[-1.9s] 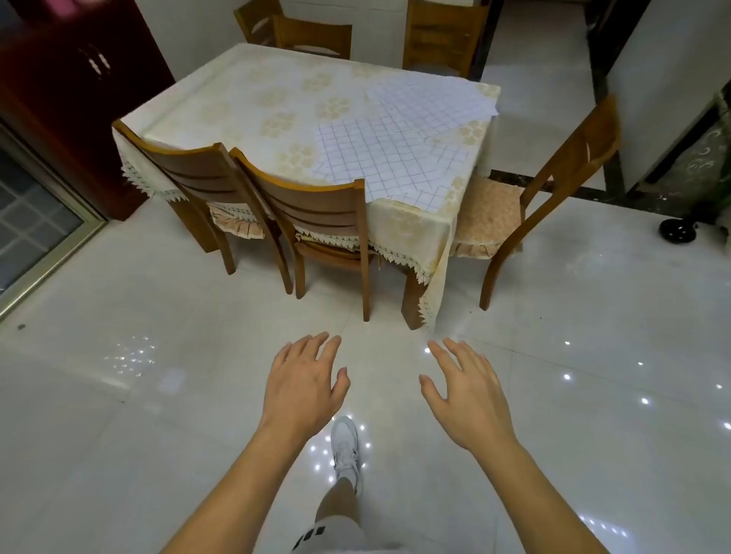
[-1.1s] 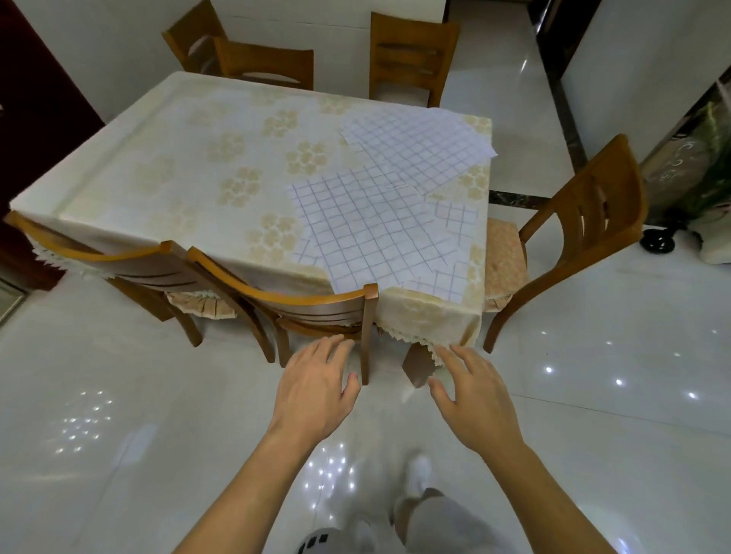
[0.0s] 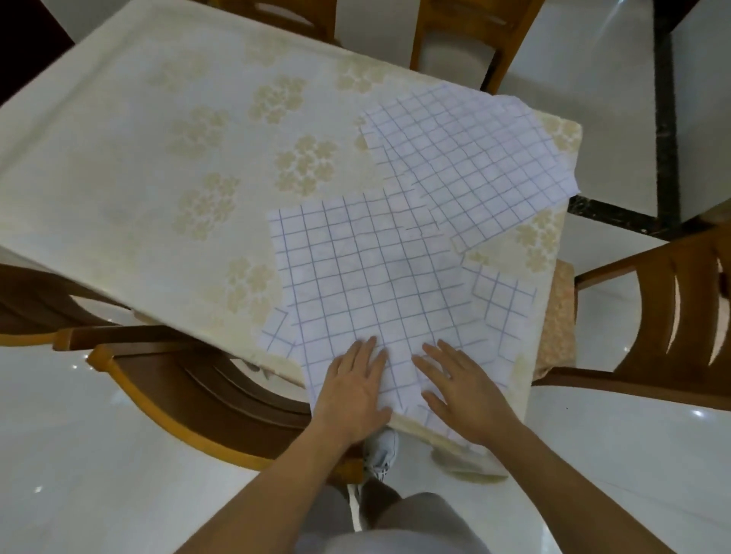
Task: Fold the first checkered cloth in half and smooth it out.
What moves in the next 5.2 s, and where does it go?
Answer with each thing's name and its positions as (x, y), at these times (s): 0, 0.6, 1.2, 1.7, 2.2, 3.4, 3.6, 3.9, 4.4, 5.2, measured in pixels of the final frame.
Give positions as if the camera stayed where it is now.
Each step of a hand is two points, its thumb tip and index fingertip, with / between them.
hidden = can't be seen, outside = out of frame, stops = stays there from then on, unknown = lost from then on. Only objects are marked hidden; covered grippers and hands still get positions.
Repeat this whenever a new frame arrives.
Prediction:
white checkered cloth: (371, 291) (371, 291) (371, 291) (371, 291) (375, 290) (355, 317) (349, 311) (353, 295) (351, 293) (347, 269)
left hand: (395, 401)/(386, 342) (395, 417)/(393, 355) (385, 412)/(386, 357) (388, 411)/(384, 357) (380, 391)/(383, 351) (259, 457)/(282, 405) (274, 395)/(293, 371) (271, 327)/(287, 305) (276, 275)/(289, 243) (296, 263)/(297, 240)
right hand: (425, 393)/(419, 361) (412, 412)/(404, 369) (407, 412)/(398, 389) (411, 408)/(412, 401) (406, 393)/(403, 380) (452, 432)/(421, 379) (428, 383)/(401, 360) (416, 311)/(401, 300) (401, 254)/(397, 244) (398, 242)/(399, 225)

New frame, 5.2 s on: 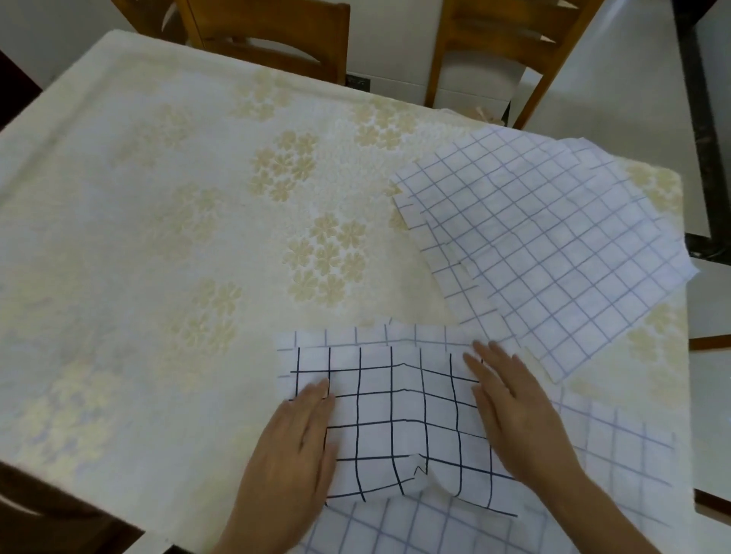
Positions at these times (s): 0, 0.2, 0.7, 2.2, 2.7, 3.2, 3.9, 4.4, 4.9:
white checkered cloth: (400, 417) (398, 414) (396, 410) (395, 422) (390, 422) (382, 417) (384, 417) stops
left hand: (333, 443)/(330, 398) (337, 455)/(327, 408) (330, 437)/(313, 387) (334, 509)/(345, 448) (350, 421)/(341, 370) (349, 421)/(334, 369) (366, 441)/(347, 384) (358, 438)/(341, 385) (350, 389)/(332, 340)
right hand: (479, 390)/(473, 357) (473, 419)/(474, 380) (478, 379)/(487, 333) (506, 493)/(497, 438) (449, 421)/(462, 367) (423, 400)/(441, 347) (395, 430)/(416, 367) (448, 430)/(474, 374) (434, 373)/(464, 326)

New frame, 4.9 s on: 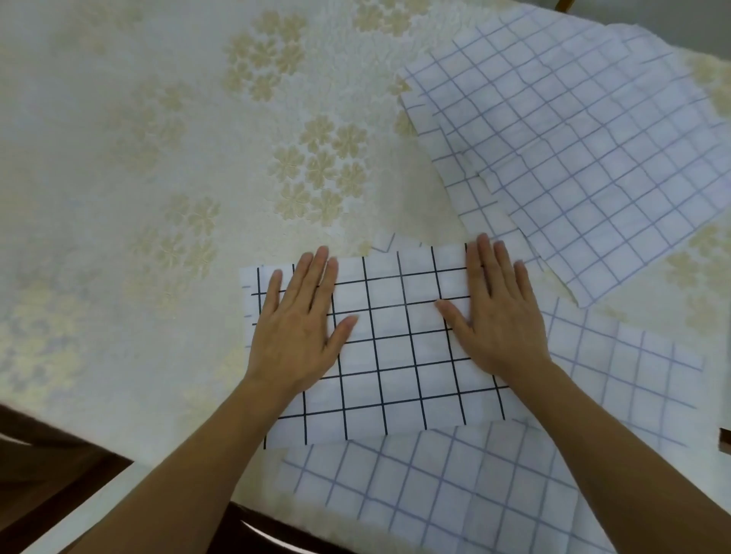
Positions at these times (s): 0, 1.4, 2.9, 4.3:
white checkered cloth: (391, 345) (399, 357) (440, 359) (352, 375)
left hand: (349, 315)/(328, 261) (495, 330)/(525, 321) (519, 292)/(531, 294) (275, 335)/(335, 331)
right hand: (444, 298)/(481, 246) (523, 373)/(542, 353) (561, 340)/(542, 342) (318, 454)/(335, 405)

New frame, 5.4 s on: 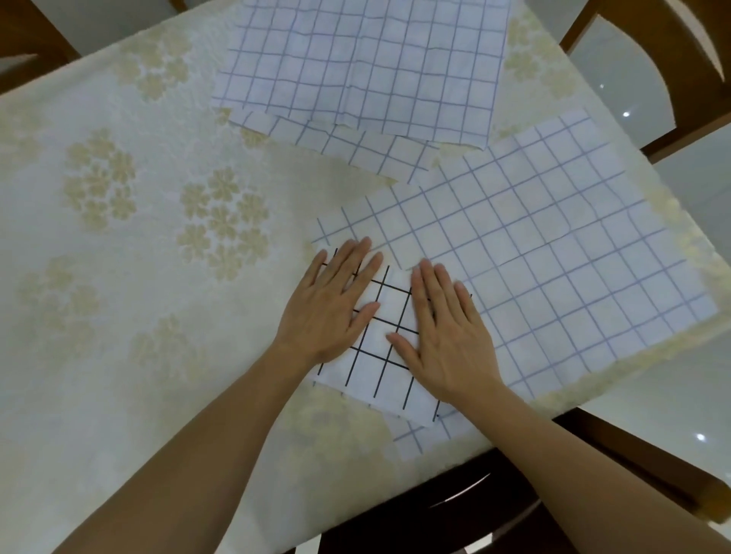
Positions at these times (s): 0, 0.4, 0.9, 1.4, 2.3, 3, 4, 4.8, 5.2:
white checkered cloth: (388, 337) (384, 335) (389, 336) (373, 338) (381, 330) (359, 332) (149, 249) (352, 380) (351, 389)
left hand: (373, 300)/(371, 253) (374, 327)/(358, 275) (357, 325)/(329, 274) (303, 352)/(276, 330) (298, 327)/(287, 332) (294, 335)/(282, 318) (120, 316)/(86, 256) (451, 485)/(390, 430) (414, 472)/(384, 430)
right hand: (394, 330)/(425, 273) (380, 358)/(414, 292) (409, 378)/(435, 311) (434, 327)/(412, 314) (323, 298)/(300, 285) (305, 298)/(283, 297) (170, 205)/(132, 207) (450, 375)/(408, 394) (446, 378)/(406, 390)

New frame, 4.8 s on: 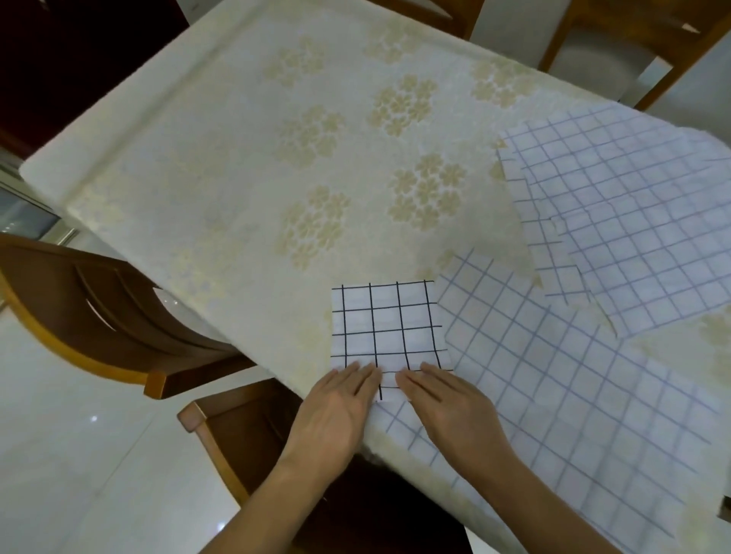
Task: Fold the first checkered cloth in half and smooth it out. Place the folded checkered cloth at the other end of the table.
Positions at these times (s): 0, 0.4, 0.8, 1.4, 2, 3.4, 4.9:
white checkered cloth: (388, 337) (383, 339) (385, 334) (385, 333) (385, 331) (389, 329) (429, 368)
left hand: (361, 448)/(372, 383) (360, 412)/(372, 377) (357, 341)/(366, 318) (363, 324)/(362, 293) (381, 342)/(370, 301) (328, 324)/(316, 316) (375, 349)/(386, 343)
right hand: (435, 405)/(405, 380) (429, 405)/(406, 377) (403, 322)/(402, 306) (402, 302)/(406, 280) (387, 338)/(411, 295) (446, 328)/(459, 318) (483, 349)/(466, 357)

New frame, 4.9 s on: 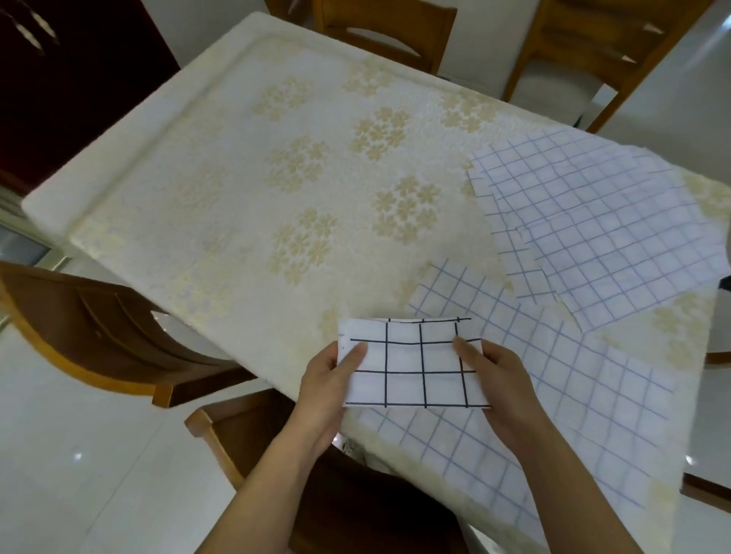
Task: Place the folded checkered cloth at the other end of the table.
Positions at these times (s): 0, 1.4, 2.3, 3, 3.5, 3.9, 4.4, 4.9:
white checkered cloth: (411, 362) outside outside outside outside outside outside outside
left hand: (363, 347)/(373, 343) outside outside outside outside outside outside outside
right hand: (457, 343)/(443, 351) outside outside outside outside outside outside outside/(30, 19)

